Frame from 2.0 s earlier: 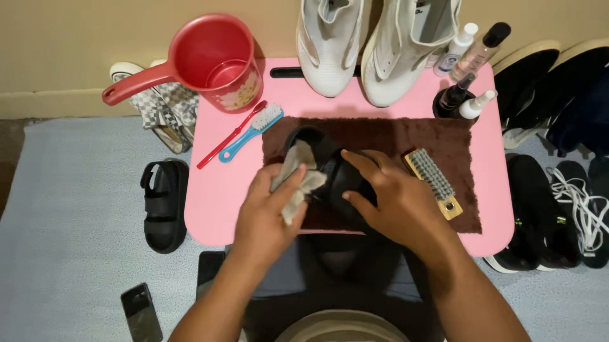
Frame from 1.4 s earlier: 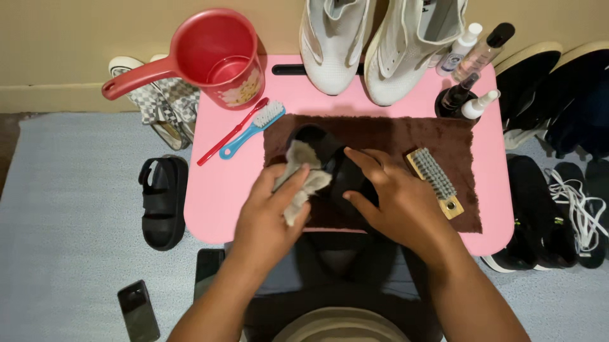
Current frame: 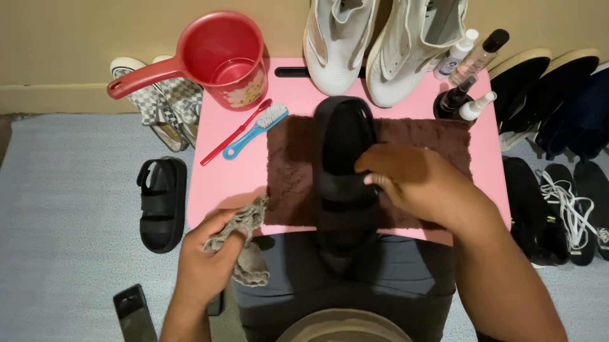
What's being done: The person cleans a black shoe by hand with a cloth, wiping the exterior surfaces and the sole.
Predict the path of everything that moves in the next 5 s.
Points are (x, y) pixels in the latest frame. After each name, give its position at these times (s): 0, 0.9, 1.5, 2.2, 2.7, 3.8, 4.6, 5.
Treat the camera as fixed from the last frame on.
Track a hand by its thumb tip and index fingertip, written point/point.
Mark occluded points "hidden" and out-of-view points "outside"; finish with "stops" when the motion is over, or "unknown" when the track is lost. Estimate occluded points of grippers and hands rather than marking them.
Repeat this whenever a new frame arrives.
gray cleaning cloth: (244, 241) (310, 170) (309, 197) (315, 222) (320, 250) (344, 210) (363, 212) (334, 245)
left hand: (240, 230)/(249, 217) (311, 185)/(317, 167) (317, 203)/(326, 183) (314, 246)/(323, 212) (324, 265)/(320, 235) (326, 222)/(329, 193) (331, 221)/(329, 193) (332, 223)/(330, 191)
right hand: (374, 174)/(360, 172) (349, 163)/(347, 167) (348, 159)/(349, 155) (345, 167)/(343, 165) (355, 266)/(357, 226) (362, 223)/(341, 203) (382, 228)/(370, 213) (337, 258)/(331, 232)

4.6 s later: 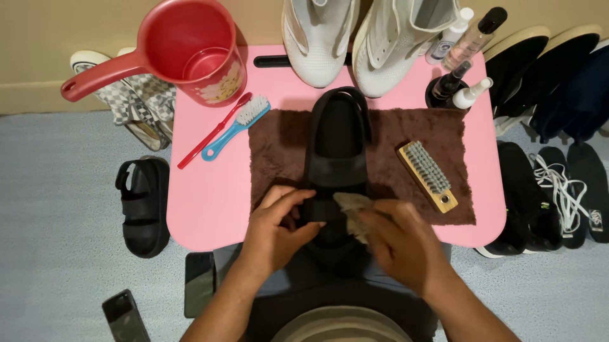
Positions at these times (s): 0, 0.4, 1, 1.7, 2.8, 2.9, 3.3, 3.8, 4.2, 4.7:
gray cleaning cloth: (354, 213) (324, 251) (347, 248) (350, 173) (361, 163) (361, 166) (375, 169) (337, 176) (344, 159) (378, 177)
left hand: (320, 224)/(317, 195) (321, 226)/(318, 192) (321, 225)/(318, 196) (324, 221)/(316, 191) (331, 181)/(326, 145) (328, 183)/(322, 148) (329, 185)/(320, 148) (327, 183)/(318, 148) stops
right hand: (374, 230)/(361, 214) (327, 264)/(320, 238) (365, 257)/(348, 241) (364, 183)/(346, 178) (368, 164)/(360, 142) (371, 168)/(361, 150) (390, 174)/(379, 153) (349, 192)/(332, 177) (364, 174)/(340, 147) (386, 182)/(367, 165)

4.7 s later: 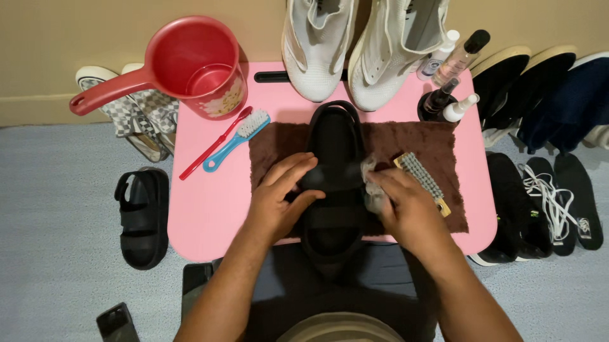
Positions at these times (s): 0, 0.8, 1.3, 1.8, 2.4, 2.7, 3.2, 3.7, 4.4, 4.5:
gray cleaning cloth: (373, 187) (376, 192) (372, 203) (377, 205) (372, 204) (373, 198) (366, 220) (367, 222) (360, 247) (365, 251)
left hand: (324, 191)/(316, 158) (324, 192)/(315, 158) (326, 191)/(317, 158) (325, 190)/(316, 157) (326, 191)/(318, 160) (326, 190)/(317, 159) (324, 207)/(320, 184) (327, 211)/(328, 204) stops
right hand: (381, 192)/(363, 175) (388, 197)/(372, 176) (381, 206)/(361, 197) (388, 212)/(369, 201) (378, 207)/(366, 197) (380, 210)/(367, 193) (386, 234)/(363, 213) (386, 224)/(362, 216) (361, 259)/(357, 248) (368, 263)/(364, 248)

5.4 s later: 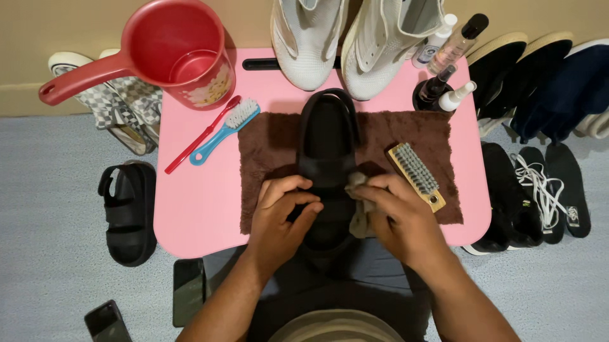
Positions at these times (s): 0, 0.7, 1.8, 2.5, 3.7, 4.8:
gray cleaning cloth: (359, 203) (374, 230) (356, 206) hidden (295, 229) (324, 181)
left hand: (321, 202)/(317, 197) (317, 210)/(311, 193) (346, 218)/(345, 212) (338, 207)/(332, 210) (293, 204)/(294, 196) (355, 154)/(325, 164)
right hand: (375, 204)/(353, 194) (386, 230)/(385, 212) (344, 229)/(360, 182) (348, 227)/(355, 182) (347, 225)/(344, 191) (341, 216)/(353, 152)

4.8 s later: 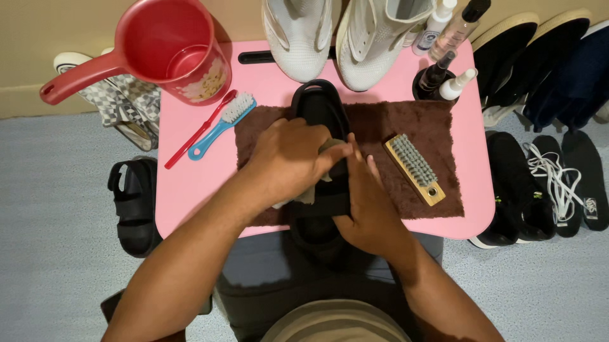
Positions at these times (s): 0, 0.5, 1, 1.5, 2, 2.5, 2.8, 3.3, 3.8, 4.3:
gray cleaning cloth: (316, 175) (317, 161) (307, 157) (304, 171) (311, 206) (293, 191) (271, 199) (273, 201) (285, 214) (268, 169)
left hand: (346, 147)/(317, 157) (336, 138)/(325, 142) (308, 130)/(309, 136) (291, 188)/(310, 165) (303, 221)/(316, 210) (285, 203)/(297, 194) (263, 199)/(274, 188) (263, 204)/(276, 191) (296, 251)/(309, 239) (253, 167)/(267, 139)
right hand: (335, 209)/(345, 144) (334, 208)/(346, 143) (334, 209)/(344, 144) (335, 205)/(345, 144) (340, 204)/(346, 144) (337, 215)/(319, 174) (340, 211)/(317, 168) stops

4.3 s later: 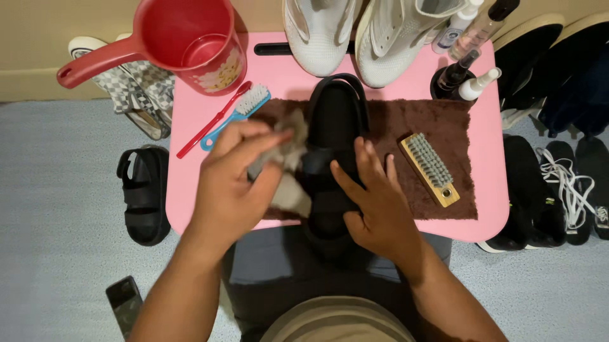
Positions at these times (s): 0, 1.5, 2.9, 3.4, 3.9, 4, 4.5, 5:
gray cleaning cloth: (287, 163) (359, 87) (333, 92) (352, 98) (318, 110) (317, 110) (307, 112) (296, 112)
left hand: (273, 161)/(288, 133) (359, 101)/(362, 97) (333, 101)/(332, 79) (342, 106)/(346, 107) (320, 122)/(317, 103) (320, 120)/(318, 102) (312, 98)/(317, 98) (297, 112)/(298, 98)
right hand: (356, 214)/(332, 166) (361, 106)/(356, 102) (356, 93)/(351, 90) (356, 96)/(344, 98) (366, 97)/(355, 100) (365, 96)/(353, 99) (358, 95)/(345, 100) (357, 95)/(348, 85)

